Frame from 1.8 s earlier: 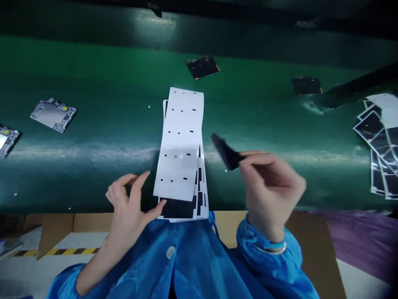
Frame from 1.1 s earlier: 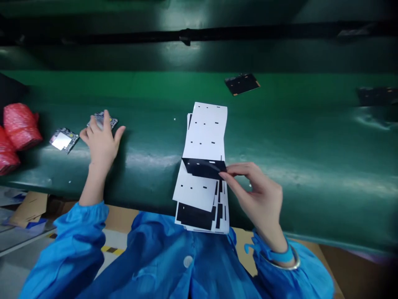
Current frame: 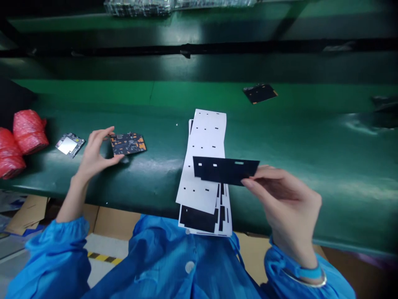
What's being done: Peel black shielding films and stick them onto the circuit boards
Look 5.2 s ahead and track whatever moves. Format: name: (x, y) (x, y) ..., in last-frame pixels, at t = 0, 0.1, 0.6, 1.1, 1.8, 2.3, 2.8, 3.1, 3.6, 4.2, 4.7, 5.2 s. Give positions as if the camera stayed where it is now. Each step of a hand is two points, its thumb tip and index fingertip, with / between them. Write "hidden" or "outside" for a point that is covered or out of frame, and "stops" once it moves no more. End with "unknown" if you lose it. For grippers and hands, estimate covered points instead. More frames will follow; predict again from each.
black shielding film: (225, 170) (234, 178) (213, 184) (224, 186) (225, 188) (227, 189) (219, 175) (211, 86) stops
circuit board: (128, 144) (147, 151) (210, 162) (210, 164) (216, 164) (217, 169) (217, 172) (211, 86) stops
empty white backing sheet: (204, 151) (204, 151) (204, 151) (204, 151) (204, 151) (204, 151) (204, 151) (205, 155) (249, 156) (277, 153) stops
white sheet of black films: hidden hidden hidden hidden hidden hidden hidden hidden (204, 172) (204, 172) (204, 185) (212, 194)
black shielding film: hidden hidden hidden hidden hidden hidden hidden hidden (209, 125) (209, 125) (205, 138) (215, 147)
black shielding film: hidden hidden hidden hidden hidden hidden hidden hidden (207, 144) (207, 144) (204, 167) hidden
black shielding film: hidden hidden hidden hidden hidden hidden hidden hidden (205, 166) (205, 166) (203, 188) (212, 191)
left hand: (126, 157)/(114, 129) (143, 171)/(128, 134) (196, 213)/(161, 143) (201, 213)/(171, 144) (198, 219)/(173, 149) unknown
right hand: (241, 179)/(248, 180) (246, 182)/(251, 184) (233, 192)/(245, 194) (241, 190)/(248, 192) (242, 198)/(256, 199) (247, 198)/(261, 204) (242, 179)/(238, 184) (192, 201)/(200, 164) (248, 194)/(243, 171) (195, 183)/(211, 142) (208, 193)/(213, 162) (228, 170)/(219, 169)

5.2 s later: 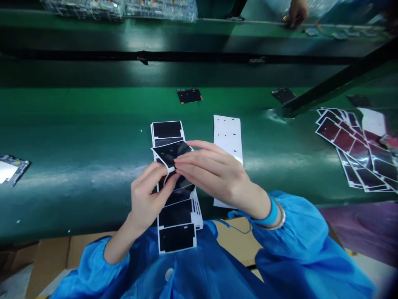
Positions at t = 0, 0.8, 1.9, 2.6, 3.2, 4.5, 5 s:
white sheet of black films: (175, 198) (160, 201) stops
black shielding film: (172, 153) (156, 163) (184, 162) (159, 188) (172, 193) (168, 178) (128, 112)
circuit board: (11, 169) (11, 169) (76, 162) hidden (137, 181) (160, 177) (128, 112)
black shielding film: (178, 194) (171, 184) stops
left hand: (175, 175)/(176, 178) (163, 185)/(167, 169) (75, 168)/(59, 157) (156, 212)/(103, 160) (154, 226)/(116, 166) (156, 203)/(164, 190) (126, 129)/(110, 103)
right hand: (182, 173)/(176, 173) (179, 162)/(180, 141) (195, 169)/(200, 168) (180, 183)/(188, 188) (191, 191)/(201, 192) (190, 177)/(192, 182) unknown

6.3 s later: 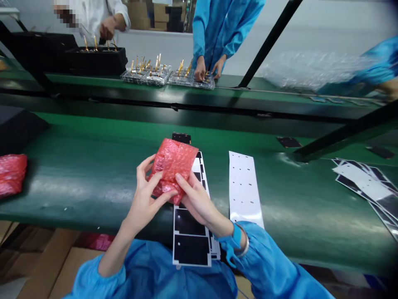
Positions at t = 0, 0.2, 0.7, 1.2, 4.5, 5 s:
red bubble wrap packet: (173, 169) (194, 211) (182, 191) (176, 177) hidden hidden
left hand: (170, 188)/(168, 177) (165, 197)/(176, 209) (162, 200)/(167, 210) (157, 170)/(157, 168) unknown
right hand: (178, 174)/(170, 162) (225, 157)/(172, 169) (182, 178)/(177, 166) (182, 175)/(178, 154) unknown

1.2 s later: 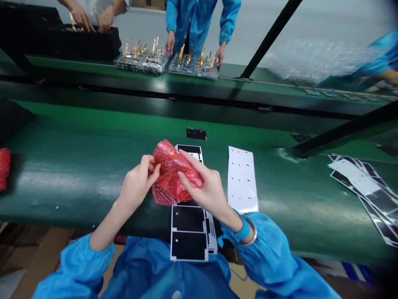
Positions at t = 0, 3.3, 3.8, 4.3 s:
red bubble wrap packet: (4, 169) hidden hidden (147, 161)

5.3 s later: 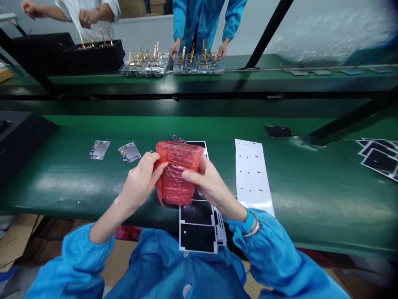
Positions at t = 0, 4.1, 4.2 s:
left hand: (164, 166)/(164, 161) (366, 239)/(368, 238) (290, 183)/(292, 188)

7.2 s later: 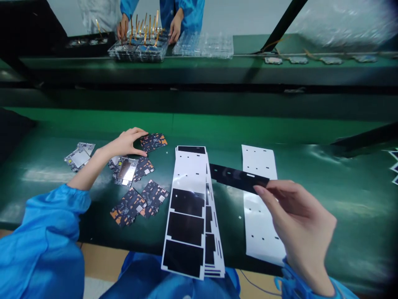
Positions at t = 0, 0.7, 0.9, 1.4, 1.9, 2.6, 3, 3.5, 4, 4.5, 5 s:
white sheet of black films: (187, 209) (187, 209) (187, 209) (187, 209) (187, 209) (190, 200) (192, 201) (191, 205) (195, 207) (193, 209) (193, 209)
black shielding film: (239, 179) (191, 212) (191, 214) (201, 218) (203, 216) (181, 130) stops
circuit board: (153, 142) (188, 186) (186, 192) (190, 199) (185, 157) (181, 130) stops
black shielding film: (187, 203) hidden hidden hidden hidden (193, 191) (193, 191) (192, 199) (199, 195) (185, 194) (205, 191)
left hand: (148, 154)/(148, 133) (179, 233)/(161, 175) (176, 232)/(151, 177) (176, 239)/(158, 182) unknown
right hand: (254, 188)/(260, 190) (217, 204)/(227, 210) (216, 212)/(226, 216) (225, 220)/(238, 223) (223, 215)/(240, 224) (186, 202)/(189, 169) (191, 204)/(184, 191) (195, 210)/(188, 210) (210, 202)/(205, 207) (219, 206)/(217, 185) (220, 201)/(223, 204)

